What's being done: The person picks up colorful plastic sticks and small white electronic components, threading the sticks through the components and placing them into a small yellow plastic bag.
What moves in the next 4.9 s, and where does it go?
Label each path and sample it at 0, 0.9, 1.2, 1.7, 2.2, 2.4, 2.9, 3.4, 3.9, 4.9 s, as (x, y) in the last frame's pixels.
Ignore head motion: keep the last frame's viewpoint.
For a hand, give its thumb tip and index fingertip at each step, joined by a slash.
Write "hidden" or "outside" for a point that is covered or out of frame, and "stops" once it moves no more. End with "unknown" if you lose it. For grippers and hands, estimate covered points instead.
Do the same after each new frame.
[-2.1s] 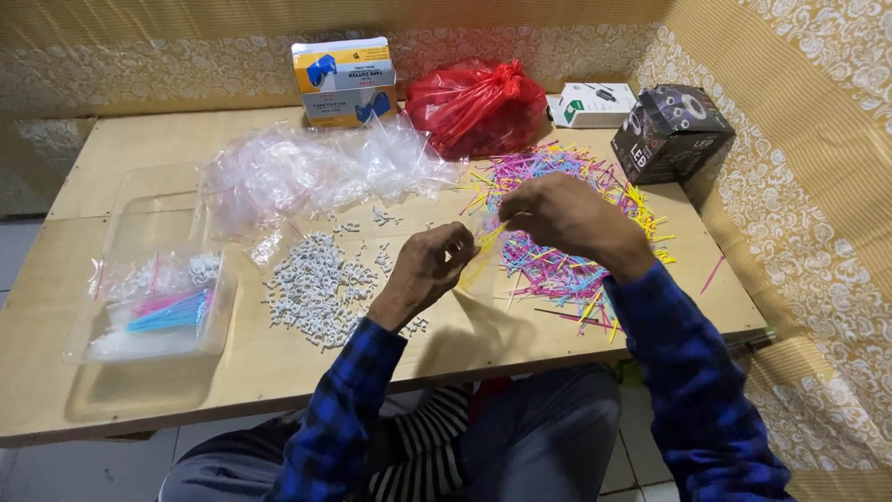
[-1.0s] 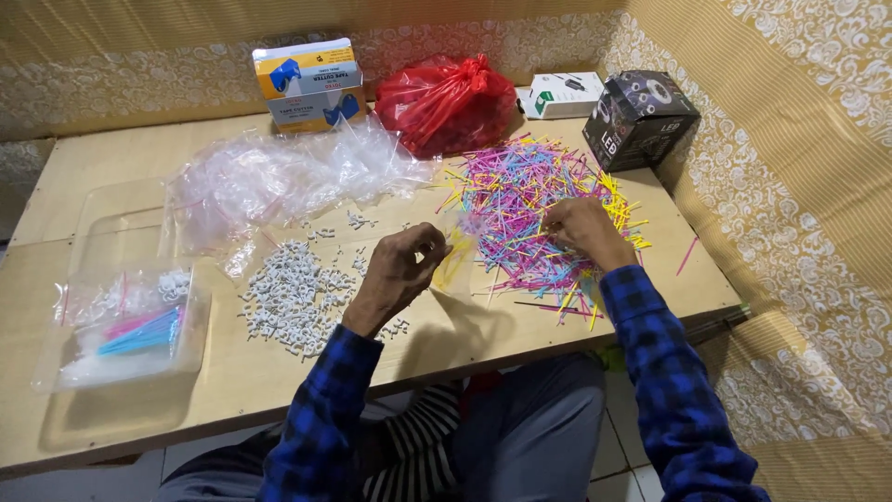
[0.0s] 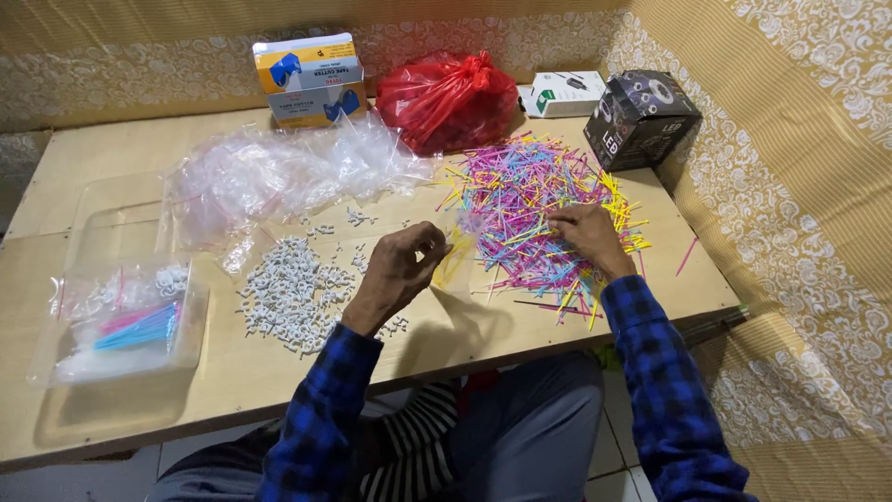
clear zip bag of yellow sticks: (454, 250) (453, 249) (451, 251) (449, 251) (450, 253) (450, 250) (448, 252) (451, 249) (448, 255) (407, 261)
few yellow plastic sticks: hidden hidden hidden hidden hidden hidden hidden (546, 208) (472, 193) (413, 238)
left hand: (442, 250)/(440, 250) (442, 249)/(439, 248) (440, 250)/(437, 249) (441, 249)/(436, 248) (439, 251)/(436, 249) (439, 251)/(436, 250) (436, 251)/(434, 253) (439, 245)/(435, 248) (440, 249)/(435, 251) (406, 254)/(399, 227)
right hand: (553, 227)/(548, 219) (544, 233)/(541, 234) (550, 230)/(544, 225) (576, 200)/(564, 195) (558, 224)/(552, 219) (569, 222)/(562, 220) (537, 243)/(535, 238) (549, 210)/(550, 209) (458, 221)/(457, 208) (425, 251)/(424, 243)

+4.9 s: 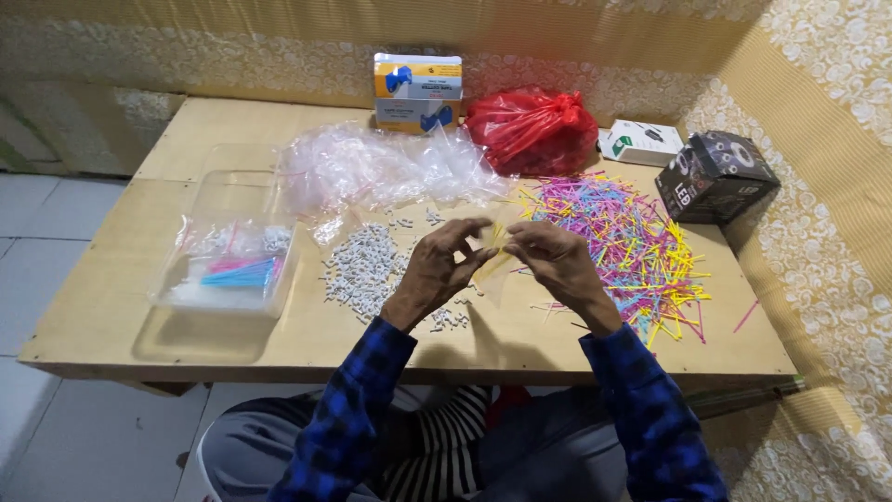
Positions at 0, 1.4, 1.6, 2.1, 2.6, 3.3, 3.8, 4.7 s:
clear zip bag of yellow sticks: (491, 257) (446, 253) (444, 259) (445, 250) (440, 248) (434, 261) (431, 262) (346, 247)
left hand: (494, 250)/(492, 224) (419, 226)/(415, 226) (422, 227)/(418, 226) (418, 255)/(413, 249) (424, 262)/(413, 256) (415, 250)/(406, 242) (408, 251)/(402, 249) (306, 252)/(304, 256)
right hand: (508, 251)/(508, 244) (449, 281)/(450, 252) (448, 282)/(446, 265) (471, 249)/(474, 245) (468, 240)/(474, 231) (449, 261)/(455, 248) (448, 263)/(449, 249) (380, 246)/(383, 232)

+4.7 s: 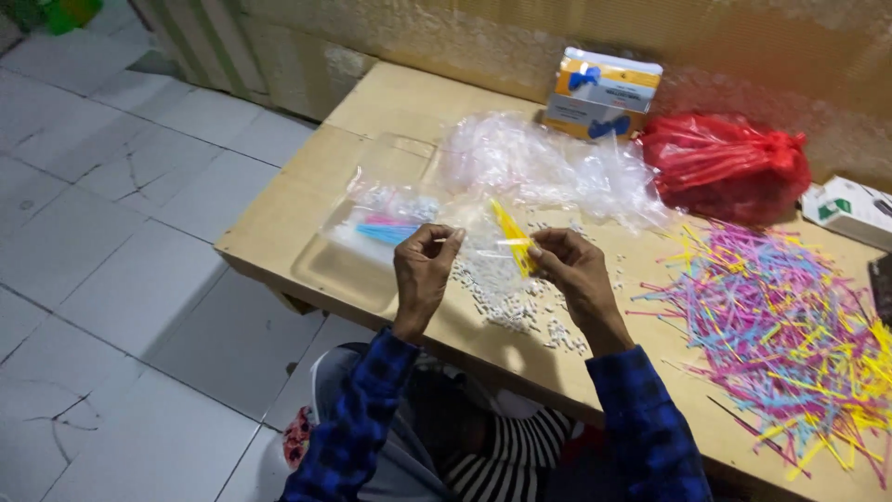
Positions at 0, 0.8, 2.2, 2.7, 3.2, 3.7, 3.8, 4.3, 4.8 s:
clear zip bag of yellow sticks: (499, 243) (380, 224) (388, 224) stops
small clear zip bag: (470, 210) (470, 210) (470, 210) (494, 216) (504, 216) (563, 221) (573, 228) (573, 260) (563, 257)
left hand: (463, 236)/(459, 240) (356, 231)/(327, 214) (361, 228)/(345, 208) (484, 248)/(491, 225) (502, 222)/(497, 215) (569, 222)/(562, 222) (570, 231)/(567, 229) (555, 257)/(568, 258) (553, 262)/(546, 258)
right hand: (531, 251)/(536, 238) (408, 222)/(412, 196) (418, 246)/(421, 225) (499, 220)/(508, 209) (511, 215)/(515, 207) (577, 236)/(565, 223) (580, 240)/(572, 231) (589, 267)/(583, 255) (565, 279)/(597, 213)

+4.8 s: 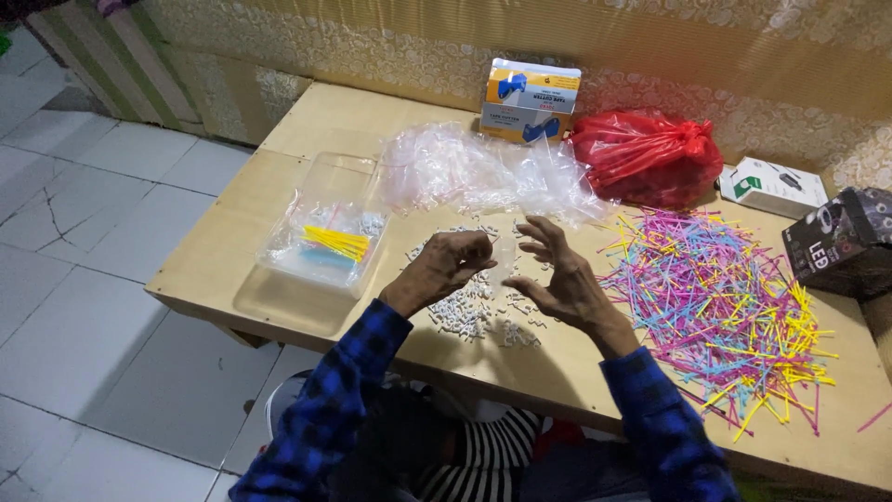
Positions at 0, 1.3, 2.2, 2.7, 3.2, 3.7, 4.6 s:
small clear zip bag: (502, 258) (466, 269) (452, 266) (459, 259) (465, 258) (465, 261) (456, 261)
pinch of small white clips: hidden hidden hidden (500, 271) (473, 247) (463, 243) hidden
left hand: (493, 264)/(486, 261) (457, 270)/(457, 263) (450, 272)/(447, 265) (453, 271)/(448, 248) (464, 271)/(458, 251) (462, 267)/(461, 252) (453, 260)/(449, 241)
right hand: (506, 279)/(528, 212) (534, 346)/(534, 299) (492, 292)/(483, 284) (504, 277)/(500, 265) (477, 258)/(475, 244) (470, 250)/(469, 242) (491, 279)/(480, 270)

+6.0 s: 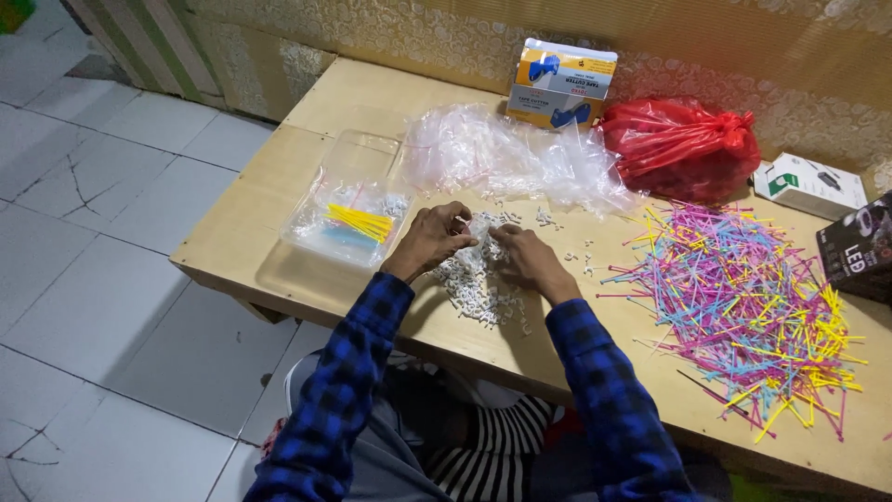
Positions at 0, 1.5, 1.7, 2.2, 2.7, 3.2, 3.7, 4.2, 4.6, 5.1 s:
pinch of small white clips: hidden hidden hidden hidden hidden (502, 255) (500, 211) (495, 217) stops
right hand: (503, 271)/(489, 230) (493, 230)/(492, 215) (492, 232)/(484, 215) (495, 226)/(487, 225) (516, 262)/(508, 245) (505, 264)/(497, 253) (500, 220)/(497, 205) (500, 224)/(494, 211) (508, 226)/(499, 221) (506, 227)/(501, 222)

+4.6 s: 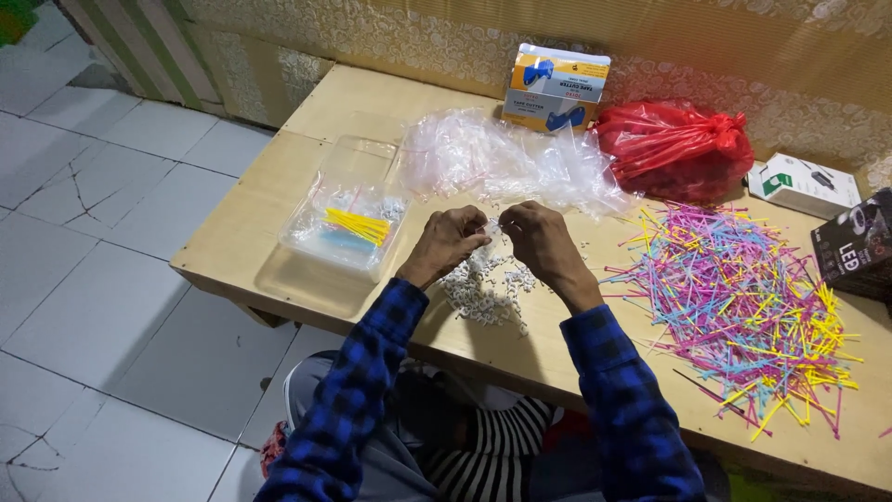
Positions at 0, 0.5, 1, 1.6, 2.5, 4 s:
small clear zip bag: (489, 241) (491, 240) (491, 240) (491, 241) (495, 228) (499, 222)
left hand: (484, 243)/(485, 228) (484, 241)/(485, 226) (484, 240)/(488, 225) (488, 238)/(490, 226) (489, 220)/(482, 215) (495, 227)/(492, 226)
right hand: (506, 228)/(498, 224) (505, 229)/(499, 225) (501, 226)/(493, 215) (503, 230)/(495, 226) (489, 247)/(515, 218) (510, 224)/(504, 225)

